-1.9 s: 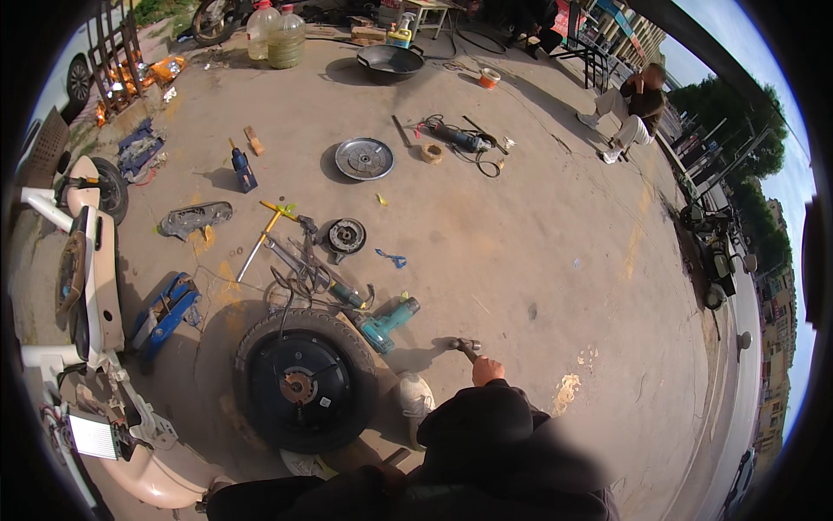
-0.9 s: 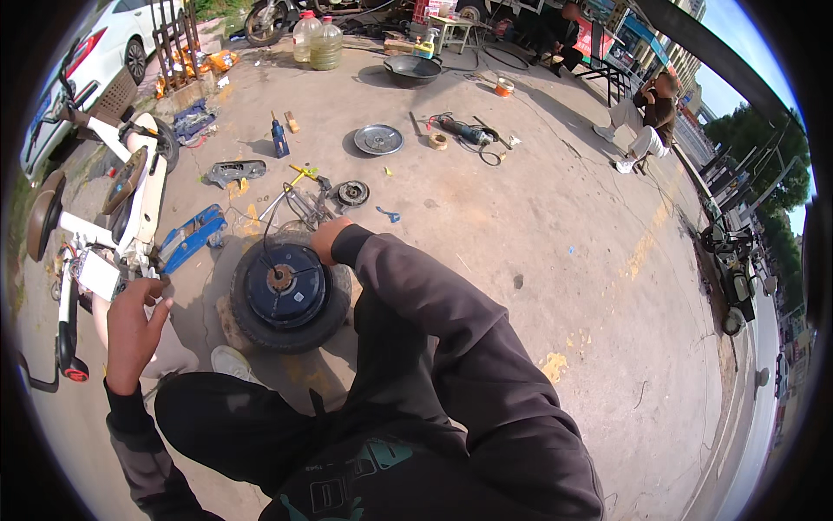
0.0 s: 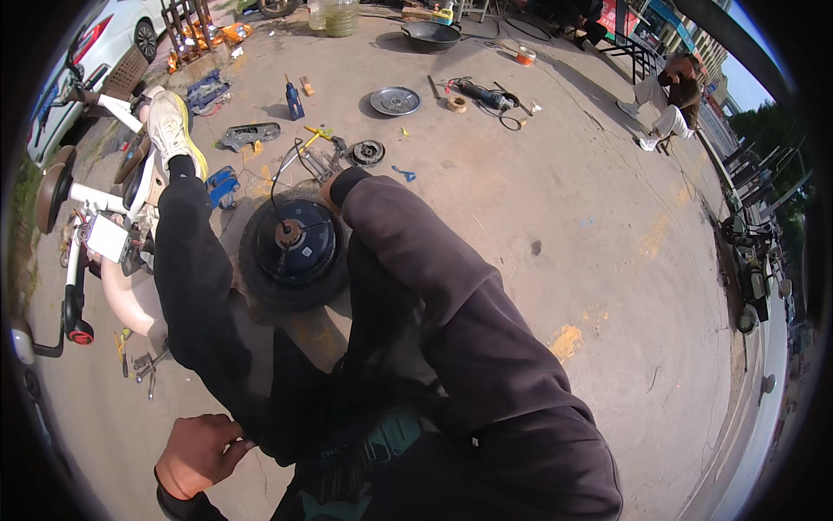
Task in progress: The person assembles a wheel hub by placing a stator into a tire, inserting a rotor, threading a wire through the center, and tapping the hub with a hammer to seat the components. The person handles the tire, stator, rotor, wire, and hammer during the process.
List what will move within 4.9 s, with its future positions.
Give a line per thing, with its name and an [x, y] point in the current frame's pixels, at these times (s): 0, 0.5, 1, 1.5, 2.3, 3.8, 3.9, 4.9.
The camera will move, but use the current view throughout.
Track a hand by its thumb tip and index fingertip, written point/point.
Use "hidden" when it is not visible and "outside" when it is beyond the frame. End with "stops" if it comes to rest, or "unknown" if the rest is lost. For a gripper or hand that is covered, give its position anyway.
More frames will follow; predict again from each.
ball-peen hammer with wooden handle: hidden hidden hidden hidden hidden [389, 190] [368, 204] [325, 218]
left hand: [241, 431]/[226, 423] [231, 161]/[223, 161] [305, 192]/[306, 188] [279, 194]/[275, 184] [271, 245]/[267, 213] [299, 284]/[276, 256] [298, 285]/[275, 258] unknown
right hand: [343, 206]/[344, 195] [358, 193]/[369, 185] [427, 143]/[455, 160] [419, 273]/[451, 293] [460, 200]/[465, 207] [383, 198]/[382, 202] [360, 212]/[361, 218] [313, 226]/[331, 236]

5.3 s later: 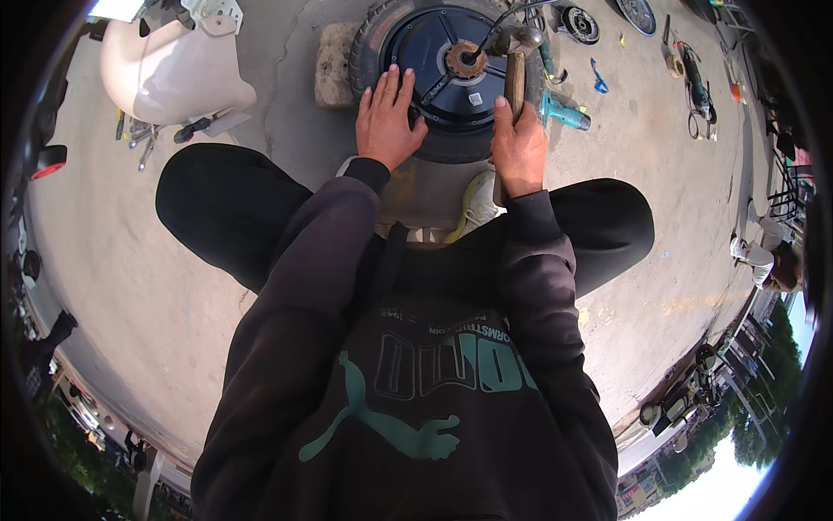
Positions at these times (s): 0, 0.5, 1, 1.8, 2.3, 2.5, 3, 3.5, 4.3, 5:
ball-peen hammer with wooden handle: [514, 91] [506, 101] [512, 98] [501, 98] [498, 100] [501, 117] [518, 143] [437, 151] [522, 135] [525, 109]
left hand: [419, 116]/[408, 69] [421, 112]/[409, 67] [420, 114]/[406, 70] [421, 111]/[405, 69] [419, 113]/[400, 69] [396, 101]/[396, 71] [455, 88]/[461, 38] [444, 78]/[466, 43] [456, 83]/[466, 38] [462, 81]/[469, 37]
right hand: [496, 98]/[504, 118] [491, 106]/[496, 125] [493, 103]/[500, 120] [486, 99]/[493, 116] [481, 104]/[483, 125] [486, 120]/[488, 141] [506, 148]/[497, 166] [441, 175]/[459, 154] [514, 138]/[501, 161] [517, 113]/[507, 137]

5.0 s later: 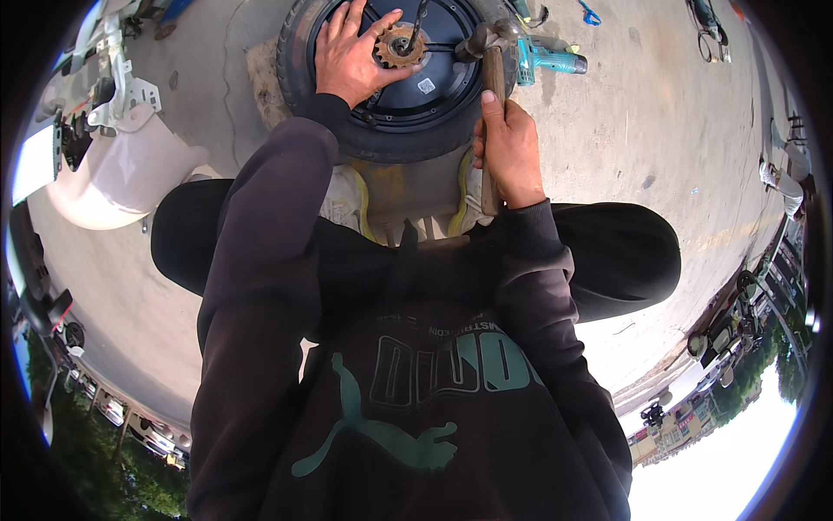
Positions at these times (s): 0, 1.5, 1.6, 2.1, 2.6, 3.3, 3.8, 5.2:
ball-peen hammer with wooden handle: [493, 89] [498, 104] [503, 88] [772, 172] [580, 165] [583, 148] [583, 148] hidden
left hand: [416, 64]/[406, 11] [416, 63]/[398, 9] [418, 62]/[401, 8] [411, 67]/[393, 9] [406, 83]/[380, 18] [406, 80]/[383, 18] [380, 80]/[338, 27] [280, 36]/outside
right hand: [486, 92]/[482, 122] [498, 101]/[487, 130] [502, 87]/[491, 116] [756, 190]/[738, 171] [561, 170]/[565, 188] [633, 116]/[630, 119] unknown

